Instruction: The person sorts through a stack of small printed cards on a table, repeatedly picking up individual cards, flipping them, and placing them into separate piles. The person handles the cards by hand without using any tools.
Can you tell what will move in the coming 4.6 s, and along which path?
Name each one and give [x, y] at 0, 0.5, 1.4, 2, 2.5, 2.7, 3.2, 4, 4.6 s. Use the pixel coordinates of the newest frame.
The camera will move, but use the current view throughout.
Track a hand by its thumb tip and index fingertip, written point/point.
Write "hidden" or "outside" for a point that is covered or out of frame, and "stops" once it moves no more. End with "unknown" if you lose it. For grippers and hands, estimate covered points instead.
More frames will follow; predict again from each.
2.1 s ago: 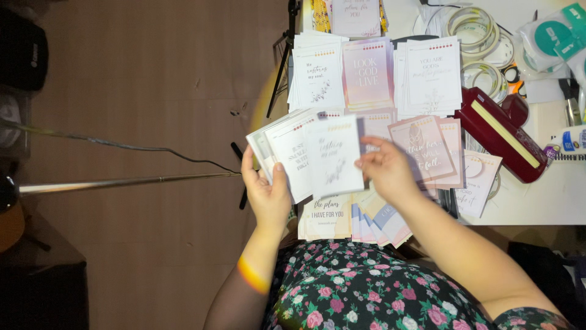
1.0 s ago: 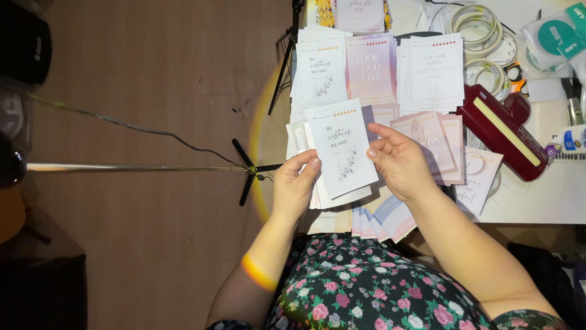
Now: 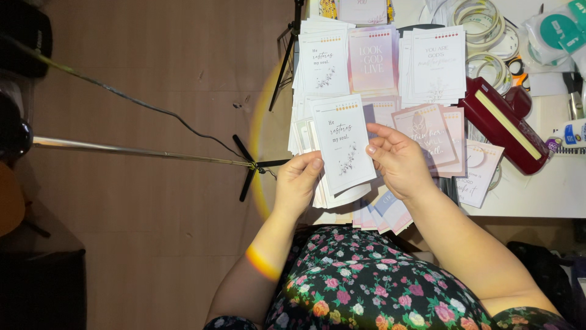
stack of printed cards: [320, 170] [323, 171] [331, 163] [332, 165] [318, 193] [309, 201] [308, 185] [323, 151] [336, 152]
white "He restores my soul" card: [343, 144] [346, 144] [366, 140] [361, 138] [363, 81] [346, 18] [323, 62] stops
pink "Look to God and Live" card: hidden hidden hidden hidden [325, 154] [311, 160] [319, 145] [379, 56] [377, 56]
white "Just a small girl" card: hidden hidden hidden hidden hidden hidden hidden [334, 139] [355, 136]
left hand: [321, 159]/[325, 152] [319, 159]/[325, 155] [341, 173]/[340, 157] [348, 178]/[343, 157] [300, 180]/[301, 178] [289, 187]/[292, 187] [292, 172]/[293, 169] [312, 161]/[294, 135] [332, 162]/[288, 128]
right hand: [367, 148]/[369, 126] [369, 148]/[371, 127] [345, 184]/[346, 164] [346, 180]/[350, 155] [399, 75]/[396, 77] [363, 44]/[358, 40] [345, 95]/[343, 97] [395, 62]/[403, 50] [371, 135]/[379, 111]

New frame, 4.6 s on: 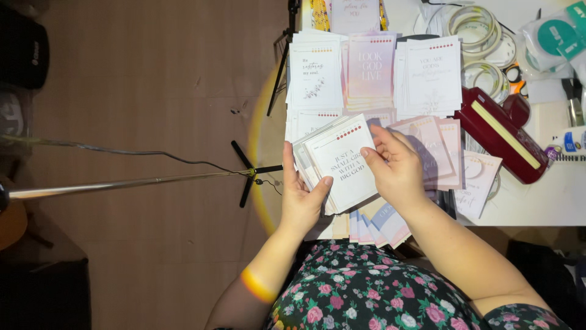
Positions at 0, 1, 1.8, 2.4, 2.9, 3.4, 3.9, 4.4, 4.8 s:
stack of printed cards: [331, 167] [341, 162] [347, 169] [342, 180] [290, 193] [299, 185] [330, 176] stops
white "Just a small girl" card: [346, 163] [359, 203] [349, 210] [361, 189] [357, 143] [297, 135] stops
white "You are God's masterpiece" card: hidden hidden [371, 160] [324, 180] [295, 193] [306, 185] [335, 178] [340, 174] [338, 174]
left hand: [328, 178]/[282, 144] [356, 202]/[340, 172] [343, 191]/[338, 177] [327, 186]/[320, 161] [271, 201]/[253, 179] [284, 194]/[262, 170] [315, 184]/[296, 157] [322, 183]/[303, 157] [321, 184]/[303, 158]
right hand: [366, 149]/[373, 126] [354, 198]/[352, 175] [354, 211]/[369, 170] [384, 170]/[386, 171] [374, 142]/[378, 131] [335, 150]/[337, 142] [357, 163]/[361, 149] [362, 164]/[368, 149] [361, 166]/[365, 149]

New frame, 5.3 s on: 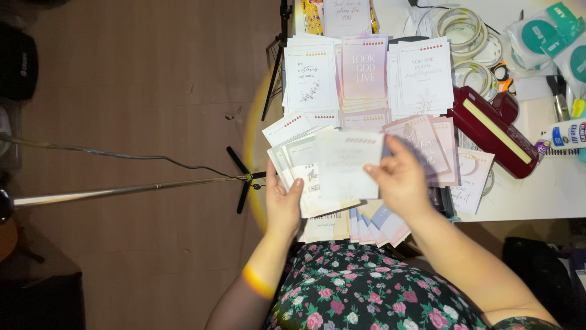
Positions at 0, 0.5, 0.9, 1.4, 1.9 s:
stack of printed cards: [307, 172] [301, 158] [314, 158] [335, 149] [347, 158]
white "You are God's masterpiece" card: [350, 165] [375, 100] [415, 105] [373, 139] [422, 87]
left hand: [299, 178]/[271, 158] [283, 154]/[279, 134] [294, 151]/[260, 117] [360, 172]/[354, 158] [327, 167]/[324, 141]
right hand: [364, 168]/[384, 133] [385, 106]/[406, 81] [427, 105]/[445, 89] [365, 165]/[363, 151] [442, 93]/[472, 64]

